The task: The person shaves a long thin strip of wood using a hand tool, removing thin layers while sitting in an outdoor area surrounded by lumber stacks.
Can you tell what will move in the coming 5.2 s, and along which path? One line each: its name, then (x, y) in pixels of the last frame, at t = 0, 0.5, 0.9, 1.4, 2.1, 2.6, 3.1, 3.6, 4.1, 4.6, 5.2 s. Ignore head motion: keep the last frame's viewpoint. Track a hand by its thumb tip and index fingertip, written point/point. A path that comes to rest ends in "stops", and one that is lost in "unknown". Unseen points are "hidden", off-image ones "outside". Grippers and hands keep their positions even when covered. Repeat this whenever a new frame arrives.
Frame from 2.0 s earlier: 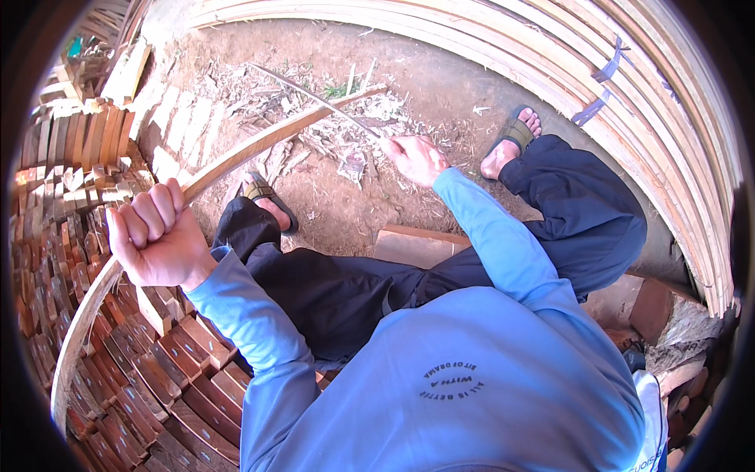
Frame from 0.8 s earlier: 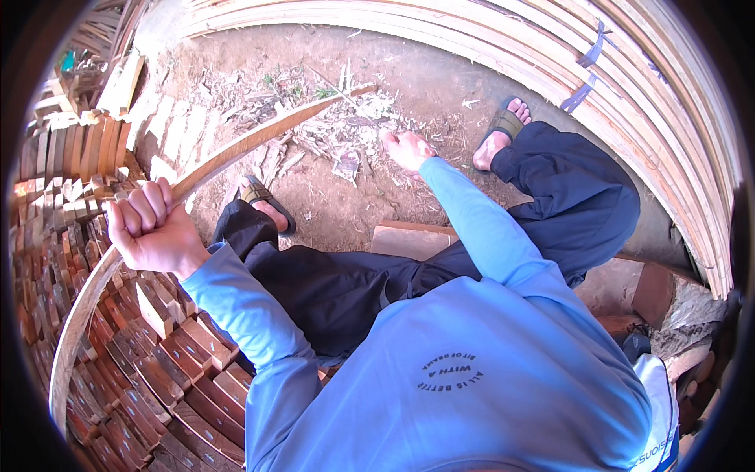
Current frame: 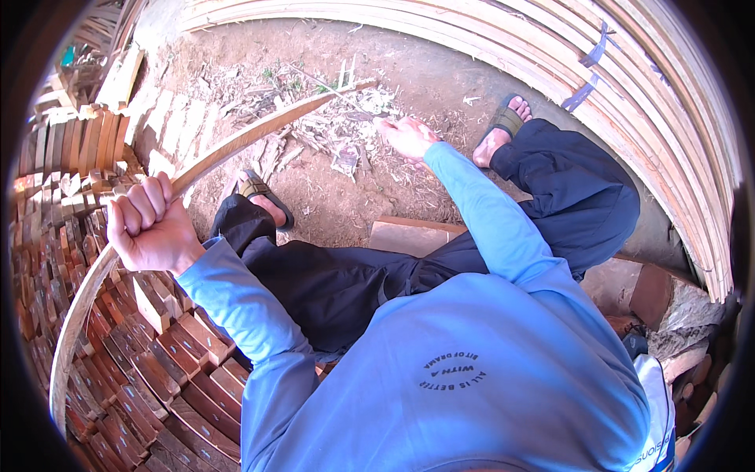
long thin wooden strip: (195, 172) (186, 182) (191, 180) (196, 174) (196, 175) (193, 172) (195, 176) (183, 183) (191, 179) stops
long knife with wooden handle: (342, 98) (304, 106) (325, 100) (349, 108) (340, 97) (331, 95) (364, 115) (319, 101) (339, 102) (317, 104) (364, 101)
right hand: (378, 122)/(394, 146) (353, 127)/(379, 148) (376, 130)/(397, 149) (389, 130)/(408, 150) (382, 123)/(398, 145) (379, 121)/(398, 137) (397, 125)/(413, 148) (363, 128)/(389, 152) (379, 130)/(394, 152) (373, 134)/(389, 151) (398, 132)/(416, 140)

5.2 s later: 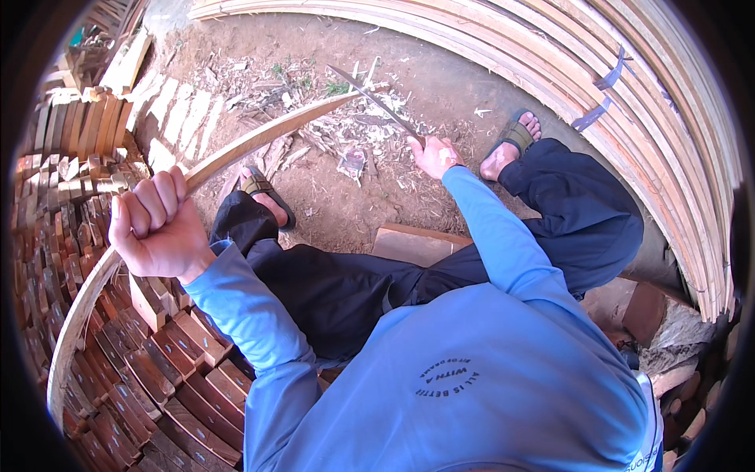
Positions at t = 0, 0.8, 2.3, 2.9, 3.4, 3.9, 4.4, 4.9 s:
long knife with wooden handle: (380, 104) (332, 108) (360, 104) (345, 102) (330, 111) (338, 104) (312, 111) (309, 115)
left hand: (114, 206)/(142, 236) (112, 204)/(140, 234) (108, 191)/(135, 226) (104, 189)/(133, 225) (107, 189)/(133, 225) (104, 184)/(130, 219) (108, 191)/(132, 227) (105, 185)/(132, 221)
right hand: (413, 139)/(428, 149) (384, 151)/(401, 165) (387, 142)/(401, 174) (387, 152)/(396, 176) (370, 155)/(381, 174) (378, 151)/(388, 172) (368, 157)/(379, 175) (369, 162)/(381, 181)

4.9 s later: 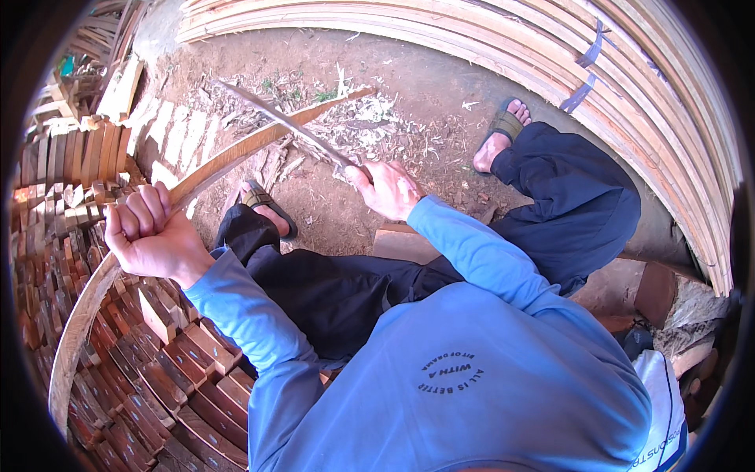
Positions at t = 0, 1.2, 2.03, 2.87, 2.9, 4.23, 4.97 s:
long thin wooden strip: (191, 182) (191, 183) (192, 181) (191, 185) (189, 182) (286, 134) (204, 155)
long knife with wooden handle: (294, 127) (300, 121) (327, 109) (342, 110) (341, 108) (363, 118) (376, 135)
left hand: (109, 209)/(135, 240) (112, 205)/(136, 239) (111, 206)/(135, 239) (112, 205)/(136, 238) (111, 204)/(135, 236) (106, 207)/(133, 238) (111, 196)/(137, 224)
right hand: (355, 167)/(370, 184) (361, 161)/(378, 177) (381, 149)/(394, 169) (384, 143)/(403, 163) (382, 143)/(402, 162) (387, 163)/(394, 153) (389, 151)/(407, 162)

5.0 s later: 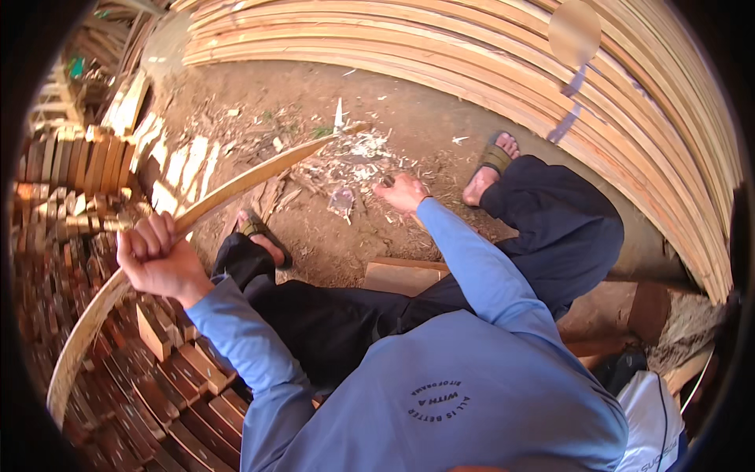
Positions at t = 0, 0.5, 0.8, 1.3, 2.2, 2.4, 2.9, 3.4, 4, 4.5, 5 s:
long thin wooden strip: (199, 211) (187, 244) (188, 237) (190, 232) (193, 236) (192, 238) (194, 242) (193, 242) (196, 239) (197, 234) (196, 241)
long knife with wooden handle: (360, 175) (341, 153) (351, 162) (342, 152) (345, 161) (332, 153) (327, 157) (348, 151) (316, 155) (316, 147) (340, 166)
left hand: (115, 252)/(142, 278) (116, 267)/(142, 293) (112, 261)/(140, 289) (112, 255)/(139, 285) (115, 267)/(145, 293) (118, 268)/(146, 294) (123, 270)/(150, 295) (121, 277)/(150, 301) (121, 275)/(147, 300) (121, 278)/(147, 304) (124, 272)/(151, 298)
right hand: (374, 189)/(393, 197) (371, 182)/(392, 198) (372, 188)/(388, 202) (369, 185)/(389, 207) (376, 179)/(399, 203) (371, 175)/(398, 201) (374, 177)/(399, 202) (377, 171)/(403, 195) (364, 175)/(391, 197) (354, 170)/(383, 191) (373, 175)/(394, 198)

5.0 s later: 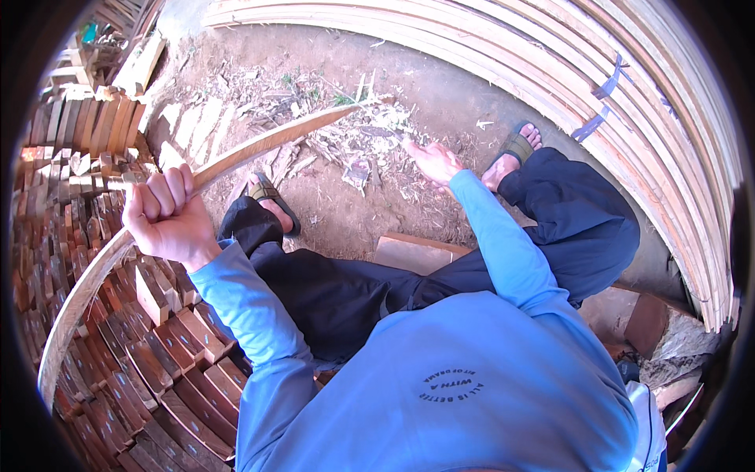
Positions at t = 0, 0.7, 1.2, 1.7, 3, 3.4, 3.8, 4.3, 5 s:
long knife with wooden handle: (375, 129) (358, 116) (336, 108) (340, 116) (308, 122) (324, 117) (353, 115) (341, 114) (351, 113)
right hand: (407, 145)/(422, 173) (391, 138)/(418, 169) (386, 145)/(409, 173) (395, 153)/(417, 184) (372, 160)/(394, 185) (387, 161)/(410, 190) (396, 147)/(420, 182) (382, 153)/(404, 180) (393, 153)/(414, 187)

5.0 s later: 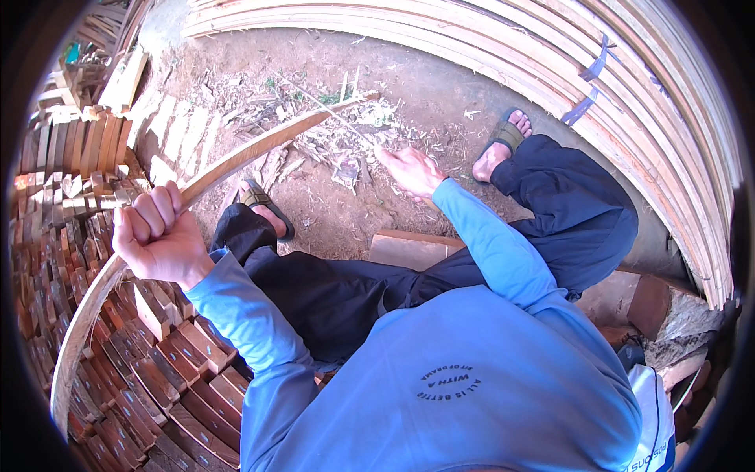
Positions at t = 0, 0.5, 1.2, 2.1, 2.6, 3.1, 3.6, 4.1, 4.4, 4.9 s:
long thin wooden strip: (202, 182) (203, 183) (216, 192) (240, 208) (236, 207) (229, 209) stops
long knife with wooden handle: (333, 114) (332, 115) (343, 113) (343, 119) (375, 115) (360, 102) (353, 105) (363, 88) (366, 115) (344, 108)
left hand: (118, 215)/(144, 244) (120, 217)/(145, 247) (138, 246)/(167, 262) (167, 300)/(213, 304) (166, 289)/(204, 300) (169, 286)/(201, 301) (176, 288)/(205, 301) (169, 280)/(198, 297) (167, 275)/(199, 296) (155, 266)/(189, 289)
right hand: (377, 151)/(402, 183) (382, 148)/(399, 179) (390, 147)/(410, 168) (395, 147)/(413, 167) (408, 133)/(429, 164) (403, 126)/(414, 158) (402, 125)/(426, 151) (411, 119)/(430, 145) (406, 129)/(430, 145) (398, 129)/(421, 146)

